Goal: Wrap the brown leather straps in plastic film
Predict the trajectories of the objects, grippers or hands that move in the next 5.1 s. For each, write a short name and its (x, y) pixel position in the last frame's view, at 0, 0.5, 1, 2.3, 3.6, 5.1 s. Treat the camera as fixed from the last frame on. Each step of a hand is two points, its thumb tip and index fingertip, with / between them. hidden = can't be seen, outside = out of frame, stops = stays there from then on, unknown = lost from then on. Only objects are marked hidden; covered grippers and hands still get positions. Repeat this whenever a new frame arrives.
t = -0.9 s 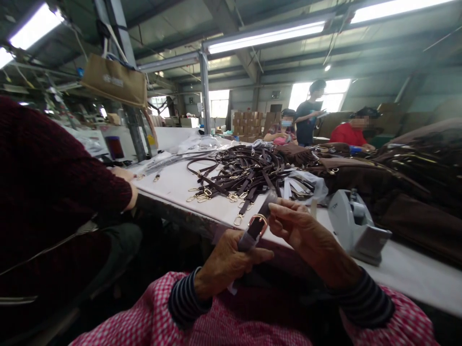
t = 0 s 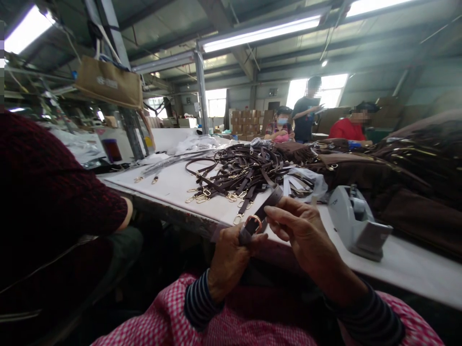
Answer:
brown leather strap with gold clasps: (269, 205) (272, 207) (277, 212) (302, 241) (268, 230) (264, 207)
clear plastic film sleeve: (244, 237) (243, 238) (240, 283) (267, 302) hidden (232, 248)
left hand: (264, 236)/(256, 247) (259, 230)/(251, 239) (279, 256)/(267, 266) (265, 295)/(281, 283) unknown
right hand: (264, 208)/(275, 221) (265, 213)/(272, 220) (271, 225)/(274, 229) (292, 229)/(285, 227) (297, 199)/(276, 209) (281, 173)/(257, 178)

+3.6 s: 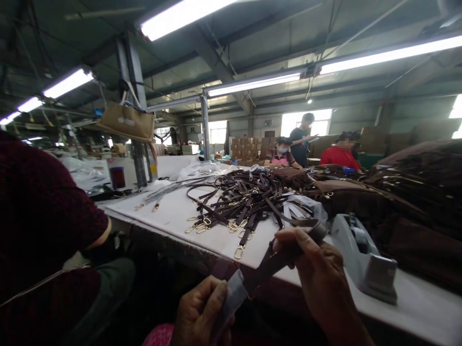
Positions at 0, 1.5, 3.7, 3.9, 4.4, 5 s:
brown leather strap with gold clasps: (269, 266) (264, 241) (245, 242) (237, 233) (241, 215) (251, 219)
clear plastic film sleeve: hidden (233, 286) hidden (220, 258) (238, 235) (249, 232)
right hand: (293, 233)/(276, 243) (277, 207)/(256, 211) (265, 209)/(264, 222) (267, 180)/(270, 185) (270, 76)/(258, 107) (259, 89)/(241, 116)

